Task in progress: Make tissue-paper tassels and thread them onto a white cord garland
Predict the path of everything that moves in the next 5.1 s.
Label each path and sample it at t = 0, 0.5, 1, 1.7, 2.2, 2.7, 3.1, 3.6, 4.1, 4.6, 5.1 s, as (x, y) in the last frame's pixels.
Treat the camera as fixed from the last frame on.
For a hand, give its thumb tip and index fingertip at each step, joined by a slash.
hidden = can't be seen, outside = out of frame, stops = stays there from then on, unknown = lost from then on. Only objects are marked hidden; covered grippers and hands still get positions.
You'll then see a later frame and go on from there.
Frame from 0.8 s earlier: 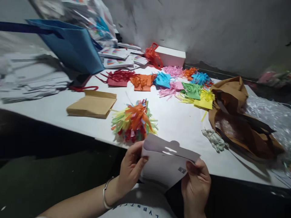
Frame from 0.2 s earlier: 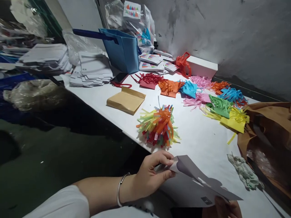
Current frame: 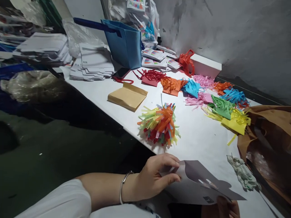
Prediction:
white cardboard packaging envelope: (198, 187) (195, 185) (191, 188) (189, 182) (190, 181) (188, 183) (190, 185) (192, 185) (186, 182) (185, 178) (185, 179)
left hand: (180, 182)/(180, 169) (177, 175)/(179, 172) (178, 172)/(173, 168) (179, 158)/(183, 161) (181, 156)/(181, 157) (180, 154)/(195, 159) (187, 167)/(194, 163) (190, 165)/(195, 160) (183, 159)/(190, 163) (184, 151)/(185, 156) (193, 156)/(193, 160)
right hand: (217, 195)/(222, 191) (219, 196)/(220, 202) (217, 197)/(216, 206) (217, 191)/(222, 199) (218, 187)/(222, 203) (212, 185)/(213, 171) (219, 191)/(209, 179) (206, 178)/(205, 182) (211, 186)/(206, 195) (217, 187)/(209, 186) (198, 171)/(194, 169)

